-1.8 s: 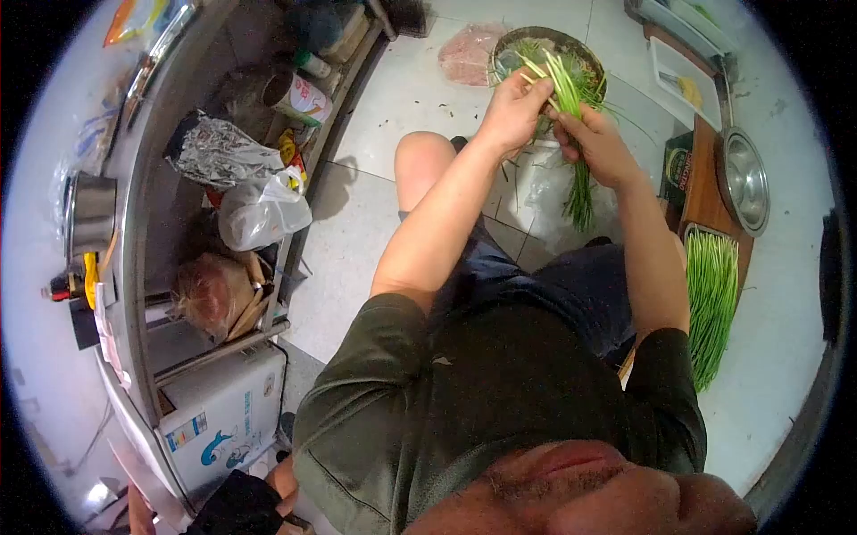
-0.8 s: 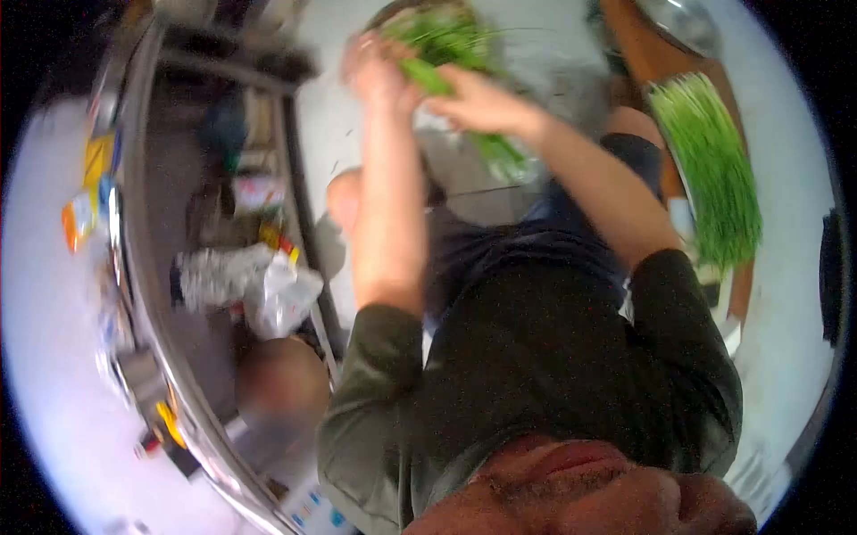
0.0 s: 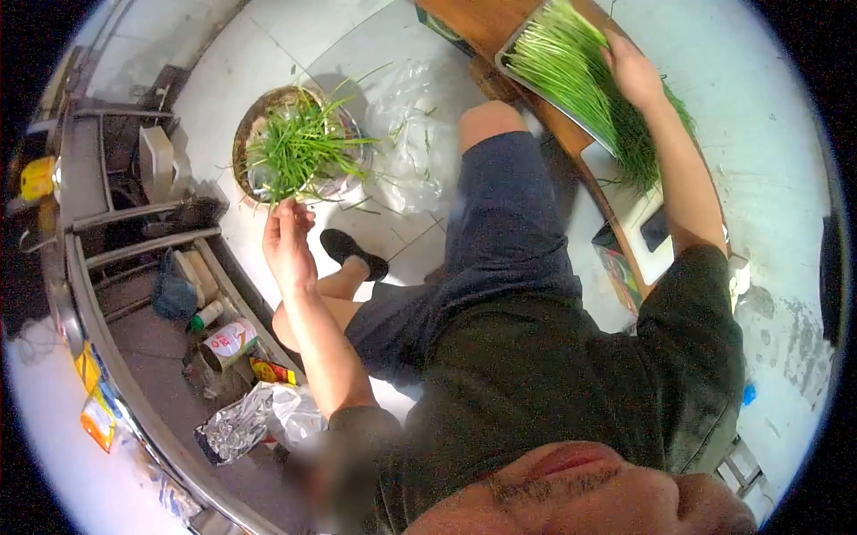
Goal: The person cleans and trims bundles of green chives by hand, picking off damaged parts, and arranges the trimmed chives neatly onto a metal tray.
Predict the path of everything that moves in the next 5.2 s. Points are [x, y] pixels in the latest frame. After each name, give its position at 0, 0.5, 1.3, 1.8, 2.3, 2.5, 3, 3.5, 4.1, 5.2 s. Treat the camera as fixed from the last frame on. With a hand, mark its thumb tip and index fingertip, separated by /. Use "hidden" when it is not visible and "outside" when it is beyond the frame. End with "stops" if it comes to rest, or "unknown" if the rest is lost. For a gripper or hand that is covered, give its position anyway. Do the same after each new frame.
left hand: [282, 209]/[292, 203] [341, 198]/[348, 197] [571, 103]/[581, 62] [575, 110]/[575, 61] [566, 94]/[557, 58] [562, 97]/[559, 56] [560, 95]/[558, 56] [550, 90]/[539, 71] [559, 75]/[547, 83] [559, 72]/[553, 86]
right hand: [604, 47]/[607, 28] [592, 53]/[598, 41] [579, 57]/[584, 34] [582, 48]/[592, 28] [594, 65]/[612, 43] [590, 74]/[603, 50] [591, 76]/[604, 50] [593, 74]/[589, 52] [575, 106]/[573, 86] [575, 112]/[572, 83]

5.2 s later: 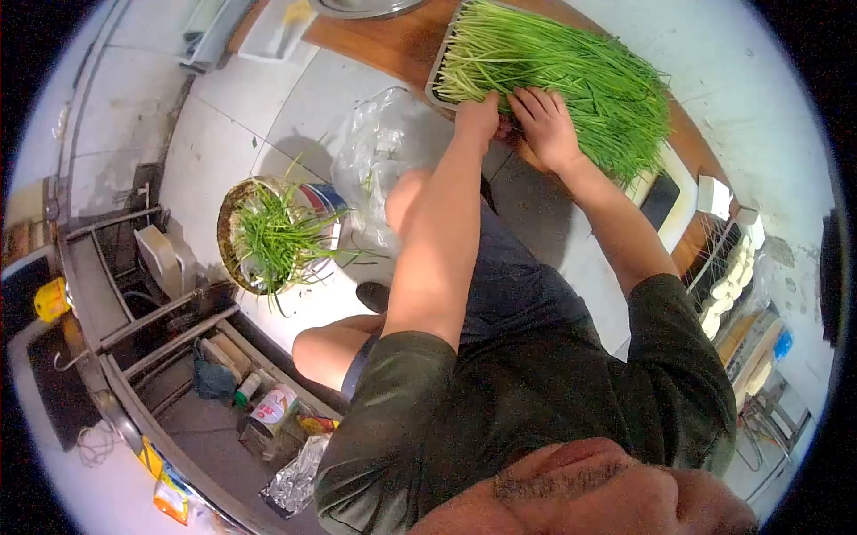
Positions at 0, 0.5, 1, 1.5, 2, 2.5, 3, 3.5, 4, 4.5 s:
left hand: [493, 89]/[493, 105] [495, 102]/[490, 126] [497, 113]/[497, 94] [502, 112]/[502, 103] [503, 110]/[502, 103] [504, 120]/[504, 100] [504, 110]/[502, 102] [505, 111]/[504, 104] [507, 112]/[506, 101] [507, 87]/[515, 54]
right hand: [526, 126]/[513, 95] [524, 139]/[510, 104] [522, 132]/[514, 107] [559, 83]/[567, 57] [541, 67]/[532, 14] [514, 64]/[529, 27] [519, 58]/[529, 32] [519, 51]/[517, 31] [529, 32]/[523, 23] [538, 30]/[526, 26]

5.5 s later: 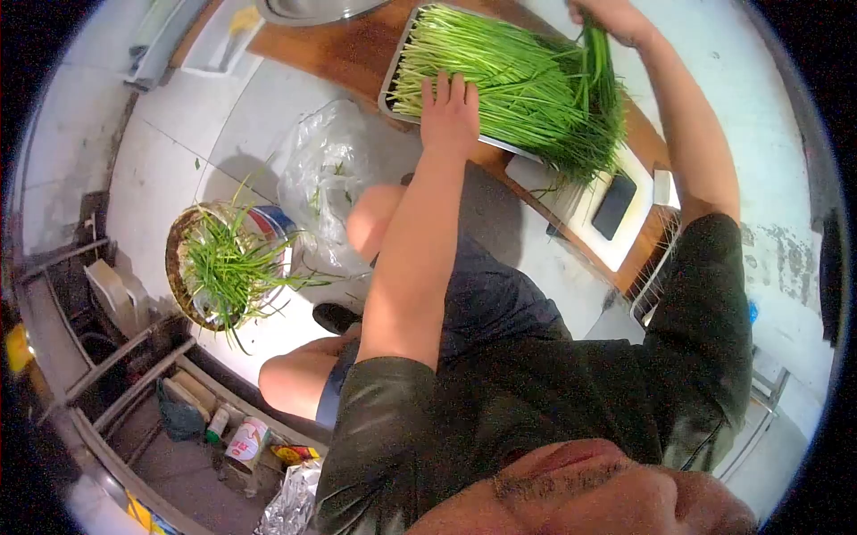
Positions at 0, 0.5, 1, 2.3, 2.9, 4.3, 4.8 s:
thick bunch of green chives: [596, 51] [761, 84] hidden [218, 388] [200, 378] [209, 375] [208, 402]
left hand: [465, 106]/[467, 84] [469, 110]/[468, 85] [289, 23]/[291, 35] [100, 413]/[108, 394] [86, 445]/[104, 448] [111, 384]/[120, 364] [90, 405]/[109, 392]

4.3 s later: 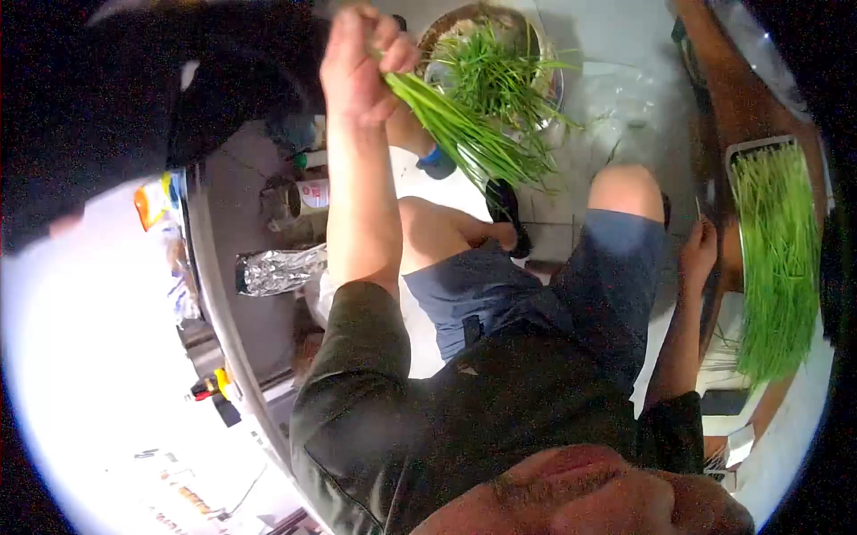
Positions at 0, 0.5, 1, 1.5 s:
thick bunch of green chives: [449, 123] [430, 138] [476, 142] [478, 156]
left hand: [332, 16]/[369, 13] outside/[339, 10] outside outside
right hand: [698, 218]/[702, 213] [443, 23]/[457, 34] [376, 30]/[413, 38] outside/[371, 20]

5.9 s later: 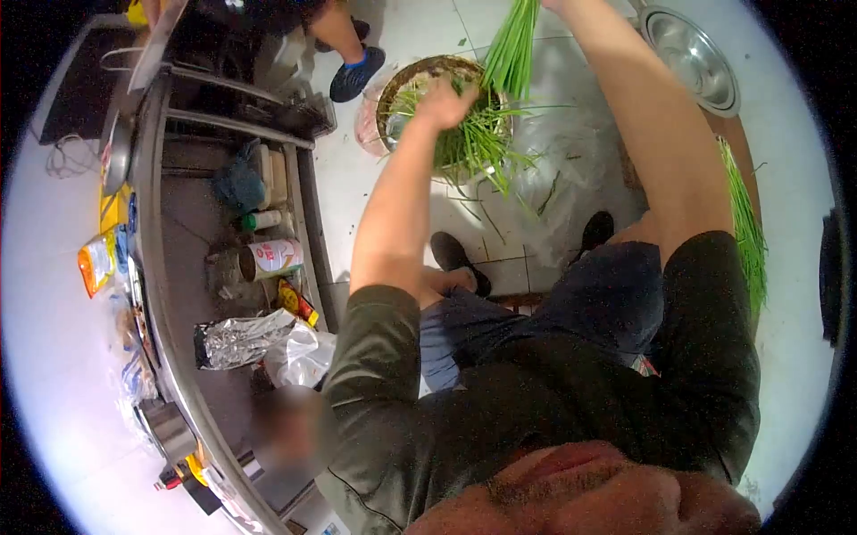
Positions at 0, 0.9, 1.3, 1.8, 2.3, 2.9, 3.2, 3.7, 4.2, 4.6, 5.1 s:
thick bunch of green chives: [516, 40] [483, 113] [499, 110] [503, 143] stops
left hand: [472, 89]/[439, 73] [498, 99]/[525, 111] [473, 135]/[485, 118] [466, 151]/[472, 126] [468, 183]/[461, 162] [471, 202]/[470, 170] [480, 210]/[471, 170] [465, 205]/[470, 170] [453, 199]/[466, 183] [466, 216]/[474, 191] [480, 219]/[480, 189]
right hand: outside outside outside outside outside outside outside outside outside outside outside/[529, 1]

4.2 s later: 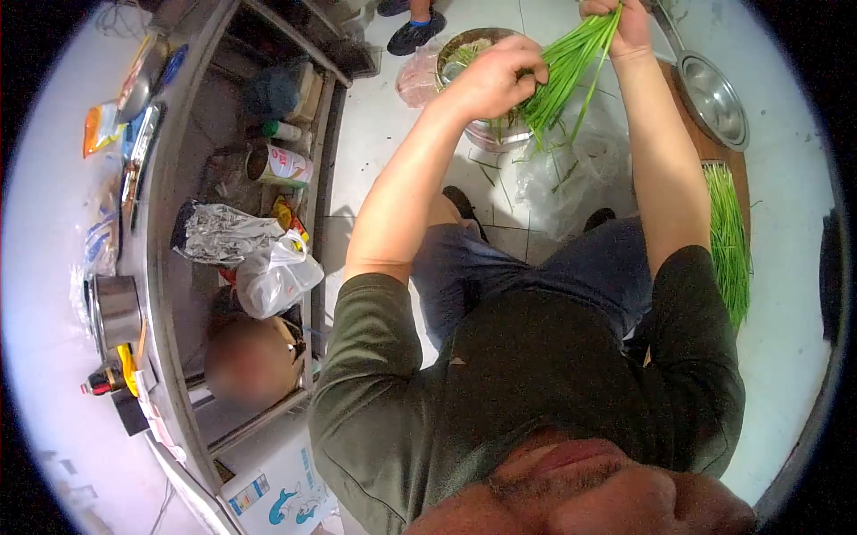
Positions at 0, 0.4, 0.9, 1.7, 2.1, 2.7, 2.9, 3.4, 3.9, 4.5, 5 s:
thick bunch of green chives: [572, 63] [574, 60] [576, 59] [556, 63] [554, 66] [555, 64] [558, 64] [572, 59] [557, 64] [566, 66] [564, 68]
left hand: [533, 83]/[548, 73] [541, 98]/[551, 82] [551, 103]/[556, 82] [522, 69]/[525, 68] [518, 65]/[532, 69] [535, 66]/[535, 71] [534, 60]/[535, 65] [502, 55]/[493, 49] [547, 63]/[544, 57] [547, 56]/[551, 54] [562, 70]/[554, 66]

